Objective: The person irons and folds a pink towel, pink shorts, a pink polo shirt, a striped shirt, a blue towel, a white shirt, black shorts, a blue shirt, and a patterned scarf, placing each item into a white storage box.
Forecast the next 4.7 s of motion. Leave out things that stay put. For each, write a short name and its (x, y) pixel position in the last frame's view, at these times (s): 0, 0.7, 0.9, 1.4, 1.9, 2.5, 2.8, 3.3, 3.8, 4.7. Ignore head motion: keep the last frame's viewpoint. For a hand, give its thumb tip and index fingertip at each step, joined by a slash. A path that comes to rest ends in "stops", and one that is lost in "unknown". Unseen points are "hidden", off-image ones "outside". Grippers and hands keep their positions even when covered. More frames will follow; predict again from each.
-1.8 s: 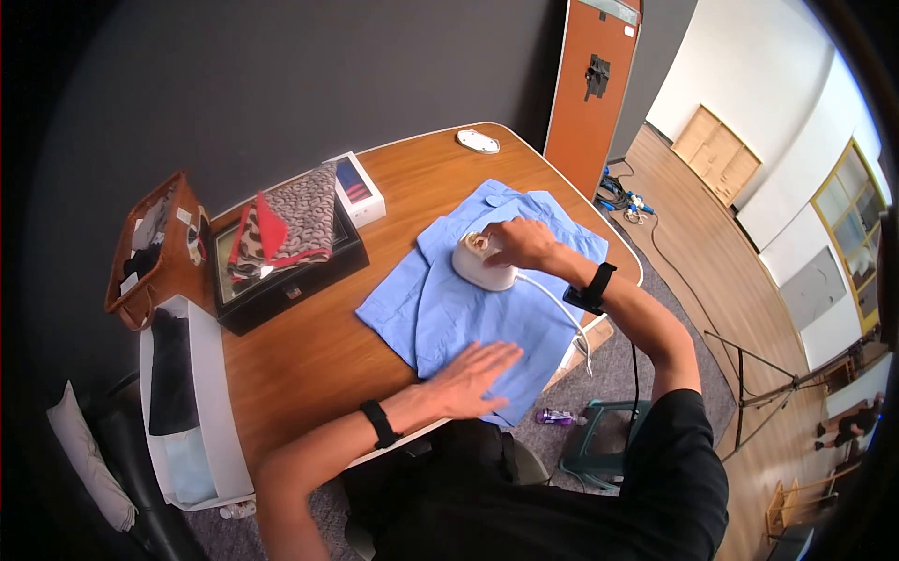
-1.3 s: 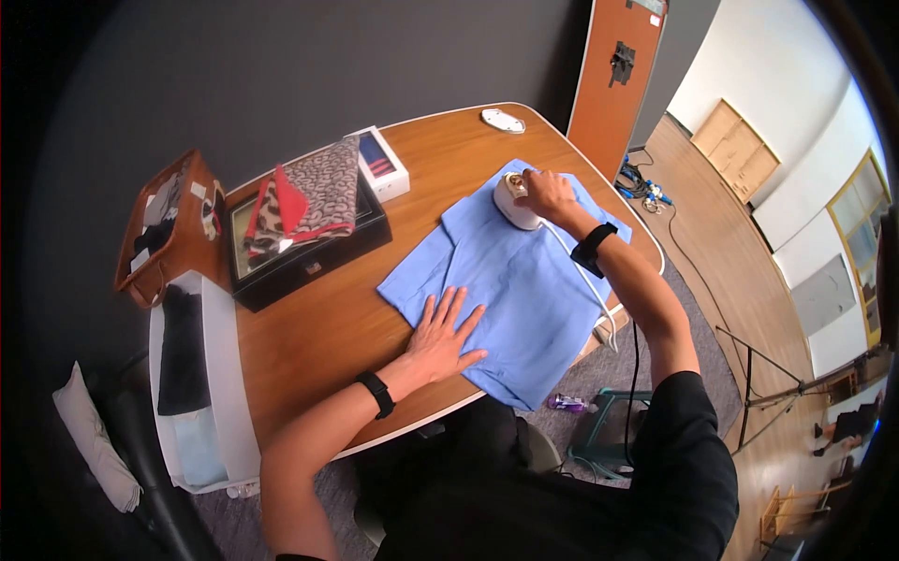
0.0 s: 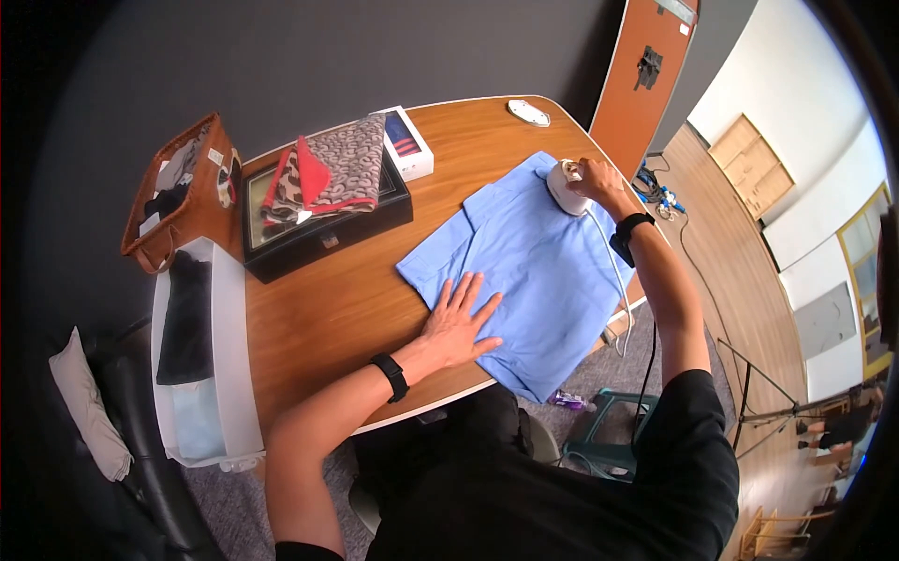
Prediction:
light blue garment: (523, 272) (525, 276) (525, 277) (527, 274) (531, 302) (530, 264) (527, 268) (526, 272) (526, 278) (524, 284)
small white corded iron: (569, 187) (504, 186) (536, 176) (550, 161) (490, 270) (531, 318) (515, 339) (555, 377) (653, 255) (672, 250)
right hand: (568, 188)/(578, 170) (504, 191)/(511, 166) (536, 177)/(545, 159) (547, 165)/(558, 150) (499, 280)/(492, 247) (548, 334)/(545, 299) (538, 355)/(525, 321) (577, 384)/(558, 352) (662, 260)/(669, 247) (642, 263)/(647, 245)

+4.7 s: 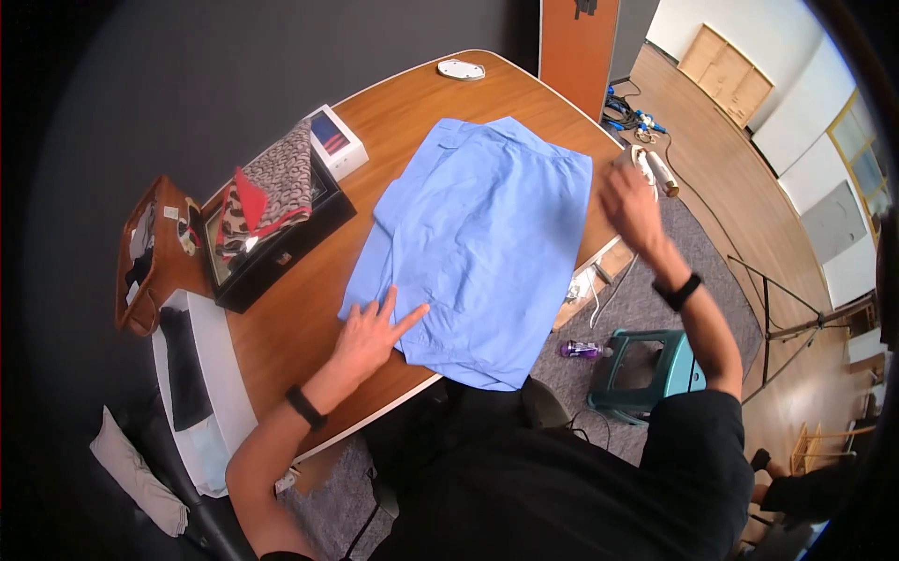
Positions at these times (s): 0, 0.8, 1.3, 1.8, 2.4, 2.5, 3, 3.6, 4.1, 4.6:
light blue garment: (473, 250) (460, 267) (460, 279) (458, 292) (459, 255) (454, 255) (451, 248) (454, 244) (452, 244) (466, 245)
left hand: (383, 326)/(427, 306) (349, 350)/(369, 338) (381, 402)/(395, 370) (364, 375)/(405, 356) (355, 272)/(373, 274) (362, 272)/(375, 272) (357, 268)/(350, 264) (356, 259)/(344, 259) (450, 289)/(443, 249) (455, 289)/(453, 247)
right hand: (603, 196)/(604, 175) (546, 361)/(508, 344) (566, 363)/(547, 348) (569, 364)/(536, 357) (541, 185)/(533, 195) (530, 202)/(529, 207) (531, 195)/(536, 199) (540, 194)/(546, 183) (454, 247)/(453, 212) (514, 239)/(528, 202)

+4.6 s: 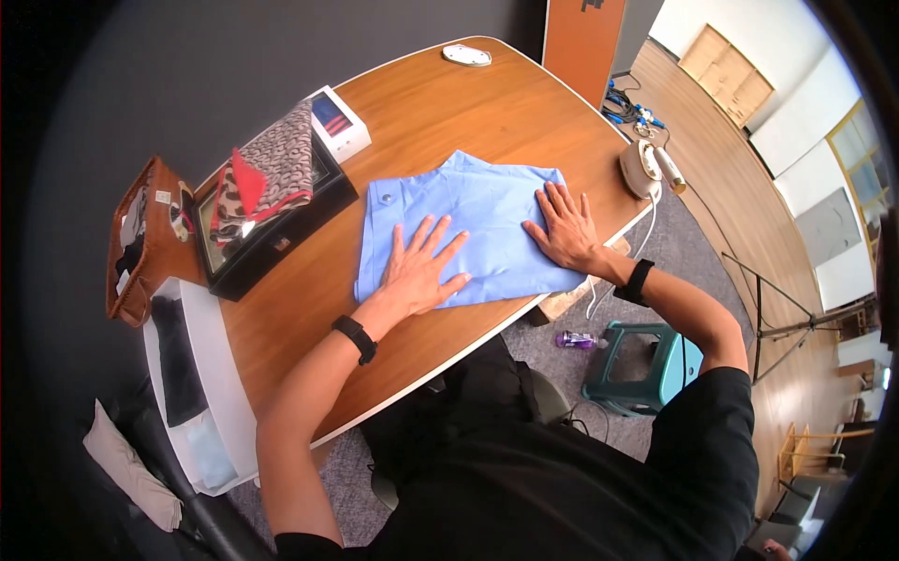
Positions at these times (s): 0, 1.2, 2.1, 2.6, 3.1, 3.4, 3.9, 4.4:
light blue garment: (475, 233) (498, 223) (503, 225) (521, 233) (509, 225) (504, 224) (508, 215) (511, 215)
left hand: (464, 278)/(462, 234) (474, 267)/(471, 224) (474, 268)/(474, 224) (488, 272)/(502, 231) (464, 235)/(478, 197) (478, 244)/(461, 207) (528, 314)/(518, 250) (464, 290)/(457, 241)
right hand: (524, 228)/(538, 191) (590, 269)/(588, 258) (589, 273)/(592, 278) (569, 261)/(570, 240) (576, 243)/(594, 214) (565, 257)/(588, 228) (542, 240)/(559, 201) (537, 286)/(567, 254)

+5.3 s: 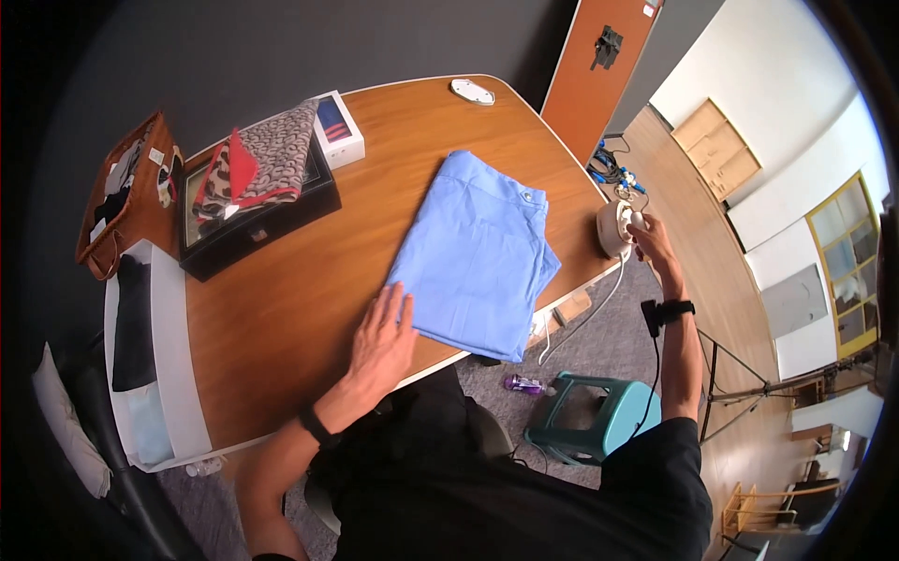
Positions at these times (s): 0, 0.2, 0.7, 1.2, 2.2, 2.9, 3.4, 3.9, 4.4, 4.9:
light blue garment: (475, 259) (475, 259) (475, 259) (463, 263) (466, 264) (469, 269) (464, 291) (446, 271) (444, 264) (442, 256)
small white corded iron: (620, 229) (613, 223) (525, 239) (511, 242) (518, 255) (512, 214) (427, 254) (433, 211) (443, 204) (452, 184)
left hand: (405, 329)/(407, 292) (380, 316)/(384, 276) (379, 311)/(382, 281) (489, 372)/(498, 325) (470, 366)/(505, 328) (476, 354)/(487, 327) (438, 371)/(436, 307) (433, 380)/(432, 314) unknown
right hand: (629, 225)/(629, 222) (628, 227)/(630, 215) (546, 243)/(544, 214) (528, 249)/(517, 210) (534, 259)/(526, 229) (525, 212)/(519, 187) (439, 254)/(425, 221) (445, 204)/(437, 179) (454, 206)/(442, 178) (464, 178)/(457, 155)

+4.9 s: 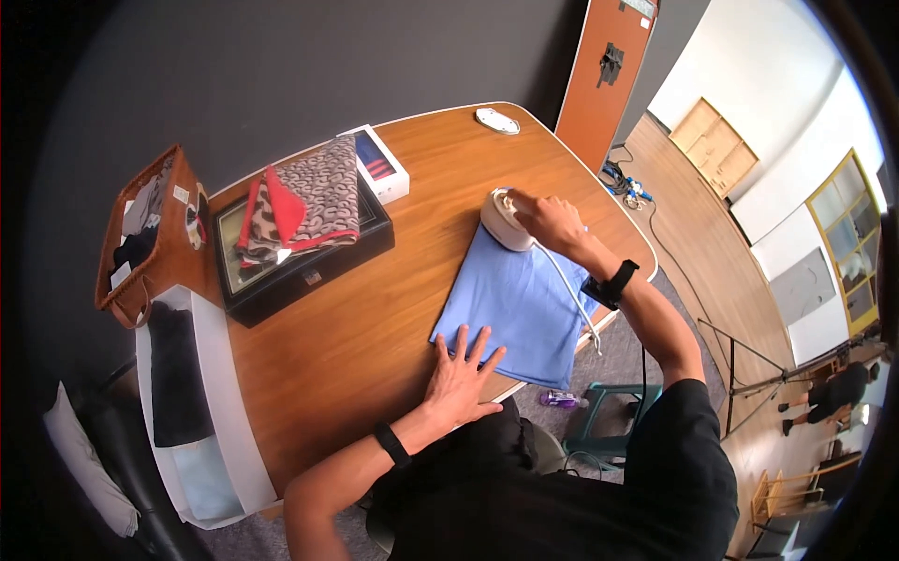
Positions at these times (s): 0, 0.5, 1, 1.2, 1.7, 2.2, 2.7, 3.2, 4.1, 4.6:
light blue garment: (514, 292) (517, 288) (518, 294) (518, 294) (517, 294) (517, 293) (527, 293) (526, 291) (544, 310) (528, 314)
small white corded iron: (508, 220) (532, 187) (527, 238) (525, 239) (557, 285) (577, 285) (580, 308) (631, 327) (647, 329) (566, 312)
right hand: (520, 215)/(510, 192) (538, 181)/(533, 162) (543, 237)/(535, 214) (539, 241)/(530, 214) (578, 286)/(565, 259) (600, 296)/(592, 261) (604, 314)/(595, 283) (654, 339)/(656, 313) (667, 350)/(674, 321) (590, 329)/(584, 292)

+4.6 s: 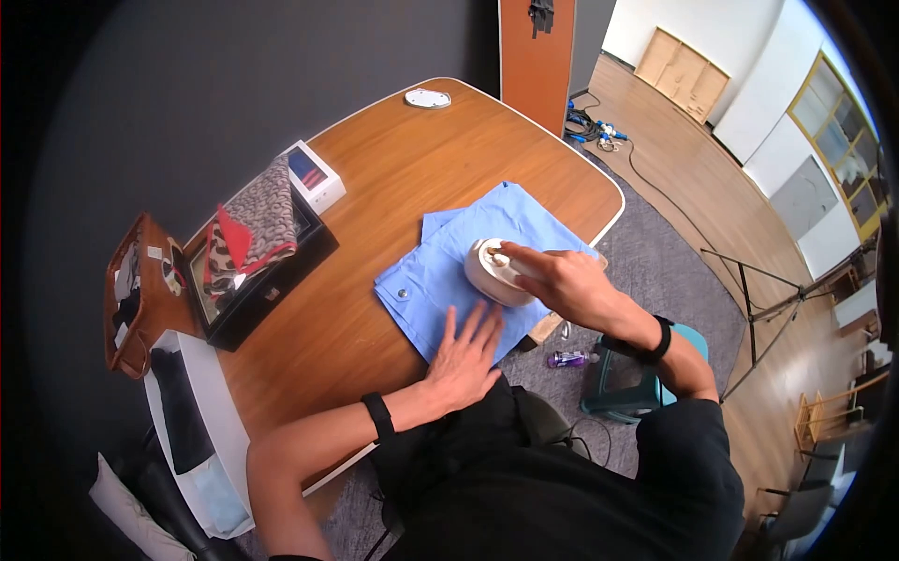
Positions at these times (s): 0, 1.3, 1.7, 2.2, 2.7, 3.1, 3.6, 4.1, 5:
light blue garment: (471, 280) (476, 260) (475, 243) (474, 245) (469, 243) (473, 280) (468, 315) (466, 318) (446, 277)
small white corded iron: (500, 271) (544, 244) (571, 251) (614, 230) (587, 185) stops
left hand: (497, 379)/(497, 322) (468, 357)/(469, 308) (434, 320)/(445, 280) (416, 286)/(436, 261) (517, 310)/(510, 278) (468, 368)/(477, 338) (424, 371)/(437, 336) (413, 367)/(434, 344) (388, 293)/(387, 309)
right hand: (524, 284)/(506, 245) (564, 240)/(555, 214) (594, 252)/(588, 224) (627, 230)/(634, 203) (590, 175)/(595, 166) (575, 220)/(559, 192) (532, 325)/(502, 321) (538, 346)/(507, 322) (498, 269)/(516, 275)

